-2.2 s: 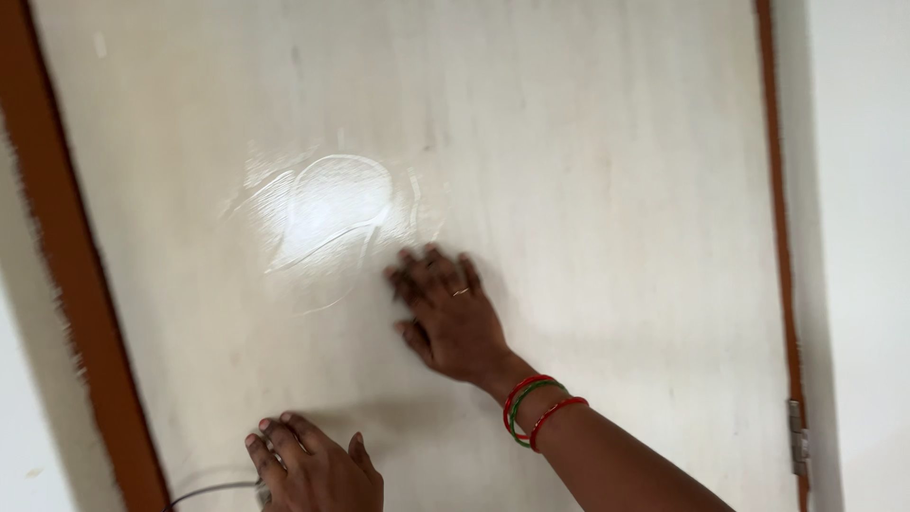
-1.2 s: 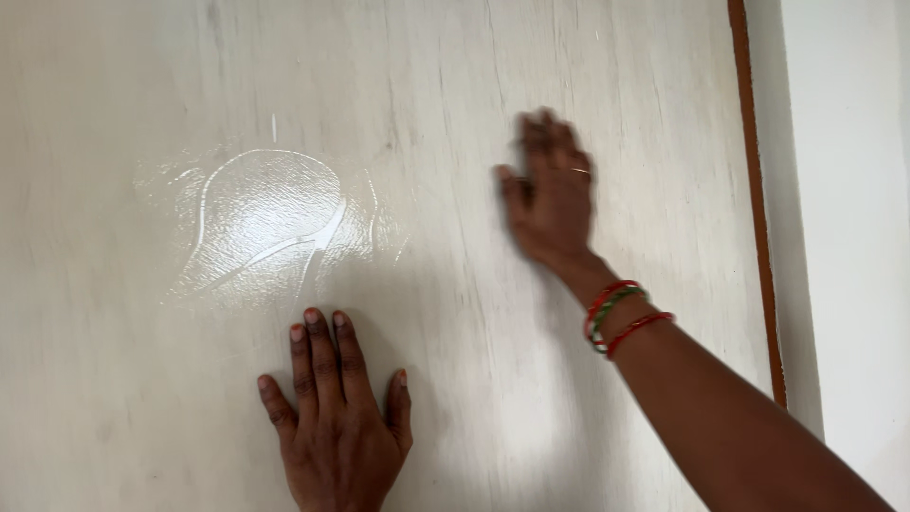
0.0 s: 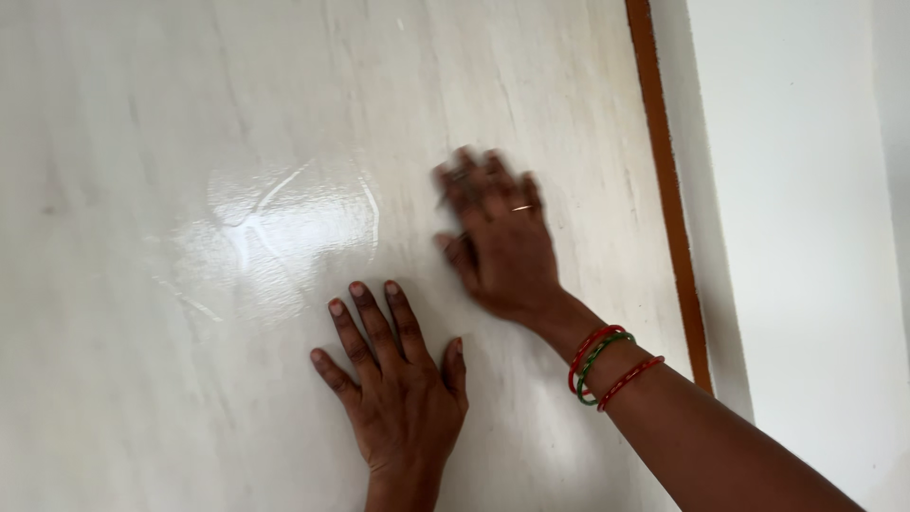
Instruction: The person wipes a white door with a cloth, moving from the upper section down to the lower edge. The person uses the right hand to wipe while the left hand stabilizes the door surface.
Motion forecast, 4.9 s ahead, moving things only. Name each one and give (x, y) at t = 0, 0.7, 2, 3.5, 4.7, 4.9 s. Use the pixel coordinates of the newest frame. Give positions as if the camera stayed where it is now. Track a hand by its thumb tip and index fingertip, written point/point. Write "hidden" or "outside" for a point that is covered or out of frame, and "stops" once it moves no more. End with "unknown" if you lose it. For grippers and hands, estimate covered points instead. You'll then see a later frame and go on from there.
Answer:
beige cleaning cloth: (461, 193) (637, 210) (631, 331) outside outside outside
left hand: (448, 342)/(380, 290) (428, 346)/(348, 297) outside/(372, 457) outside/(361, 472) outside/(348, 470) outside/(353, 470)
right hand: (454, 228)/(459, 164) (618, 226)/(629, 175) (611, 329)/(622, 279) outside outside outside

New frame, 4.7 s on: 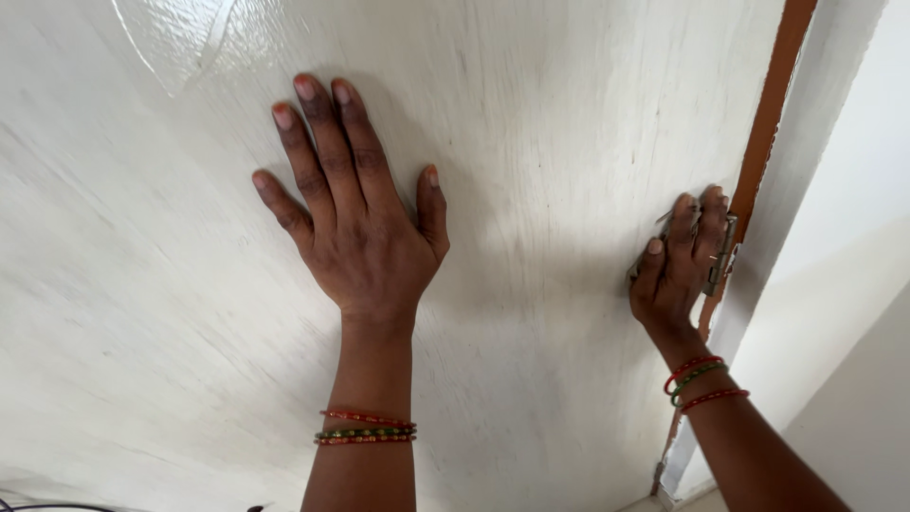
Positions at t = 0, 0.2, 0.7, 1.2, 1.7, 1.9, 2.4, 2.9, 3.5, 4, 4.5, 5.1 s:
beige cleaning cloth: (668, 235) (591, 268) (520, 306) (441, 372) (463, 288) (409, 419) (302, 270) (348, 491) (250, 455) (264, 424) outside outside
left hand: (416, 158)/(336, 96) (419, 159)/(343, 97) (430, 199)/(370, 137) (417, 389)/(401, 335) (350, 436)/(314, 382) (348, 441)/(320, 388) (329, 489)/(309, 427) outside/(186, 496) outside/(213, 507) outside outside outside
right hand: (656, 242)/(673, 199) (566, 293)/(565, 258) (524, 325)/(500, 301) (455, 409)/(426, 368) (481, 303)/(454, 233) (429, 442)/(397, 419) (303, 313)/(281, 260) (366, 498)/(303, 497) (272, 447)/(206, 412) (293, 448)/(224, 417) outside outside

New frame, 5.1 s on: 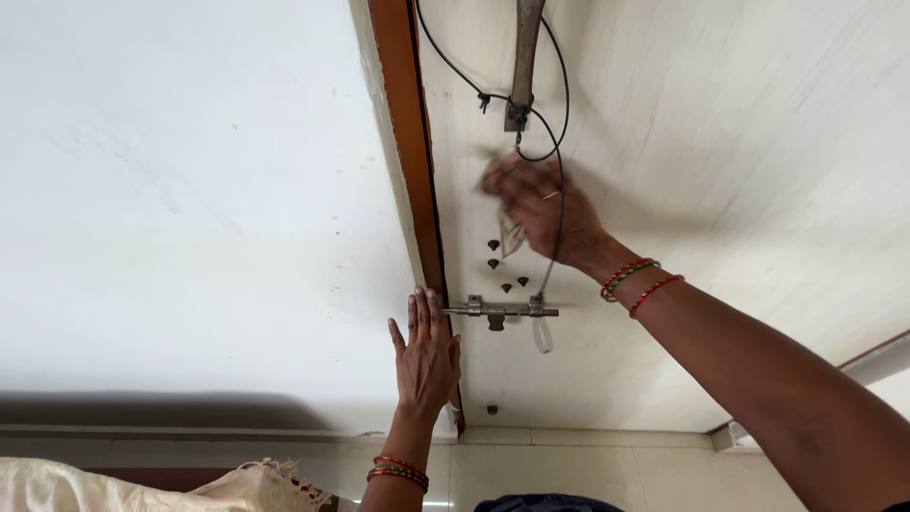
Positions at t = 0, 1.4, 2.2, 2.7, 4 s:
beige cleaning cloth: (512, 213) (538, 20) outside outside outside
left hand: (454, 334)/(429, 292) (488, 258)/(442, 213) (514, 65)/outside (511, 71)/outside (460, 75)/outside
right hand: (518, 217)/(496, 192) (537, 50)/outside outside outside outside

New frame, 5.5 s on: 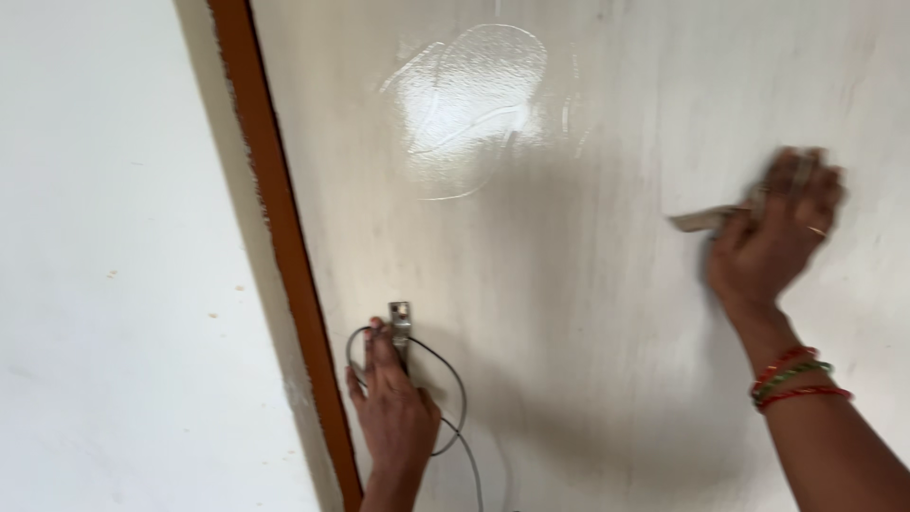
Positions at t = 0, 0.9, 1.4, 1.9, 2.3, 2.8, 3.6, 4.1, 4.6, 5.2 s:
beige cleaning cloth: (746, 202) (523, 167) outside (589, 61) outside outside outside outside outside outside
left hand: (403, 393)/(378, 328) (469, 249)/(443, 196) (600, 232)/(559, 170) (640, 227)/(602, 158) (642, 235)/(605, 167) (609, 226)/(569, 162) (395, 166)/(323, 102) outside outside outside
right hand: (746, 208)/(787, 155) (523, 173)/(496, 105) outside (616, 29)/outside outside outside outside outside outside outside

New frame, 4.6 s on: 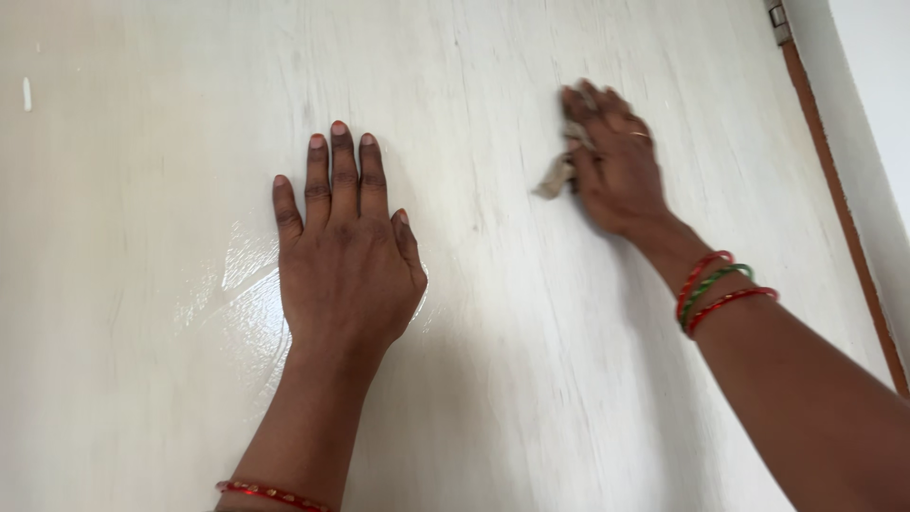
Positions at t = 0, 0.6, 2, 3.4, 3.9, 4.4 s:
beige cleaning cloth: (569, 154) (525, 152) (725, 157) (817, 280) (787, 417) (869, 494)
left hand: (394, 215)/(361, 143) (406, 203)/(371, 133) (649, 238)/(602, 172) (710, 398)/(659, 325) (711, 416)/(663, 344) outside/(708, 428)
right hand: (579, 144)/(570, 90) (526, 139)/(533, 78) (728, 142)/(718, 89) (830, 269)/(817, 216) (803, 404)/(794, 344) (856, 478)/(849, 409)

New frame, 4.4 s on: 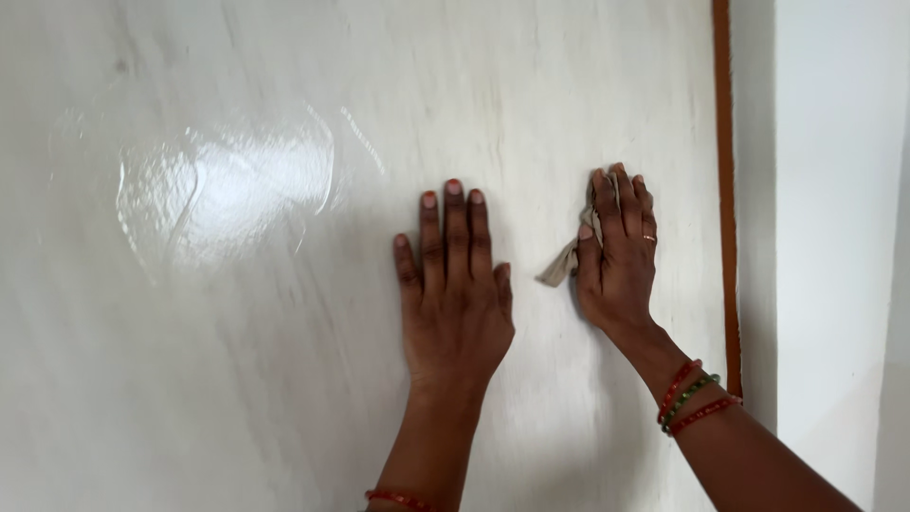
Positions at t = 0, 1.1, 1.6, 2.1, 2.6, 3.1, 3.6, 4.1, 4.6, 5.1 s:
beige cleaning cloth: (583, 239) (622, 454) (556, 461) (633, 505) (628, 506) outside outside (604, 382) (630, 360) (618, 237)
left hand: (500, 260)/(471, 191) (525, 264)/(500, 198) (445, 308)/(409, 246) (519, 497)/(510, 446) (512, 511)/(498, 462) outside/(498, 465) outside/(490, 467) (522, 502)/(504, 454) (541, 491)/(528, 443) (554, 441)/(532, 395)
right hand: (578, 228)/(588, 173) (630, 463)/(628, 399) (562, 464)/(537, 433) outside/(621, 479) outside/(630, 488) outside outside (612, 437)/(603, 394) (598, 413)/(621, 365) (596, 292)/(612, 244)

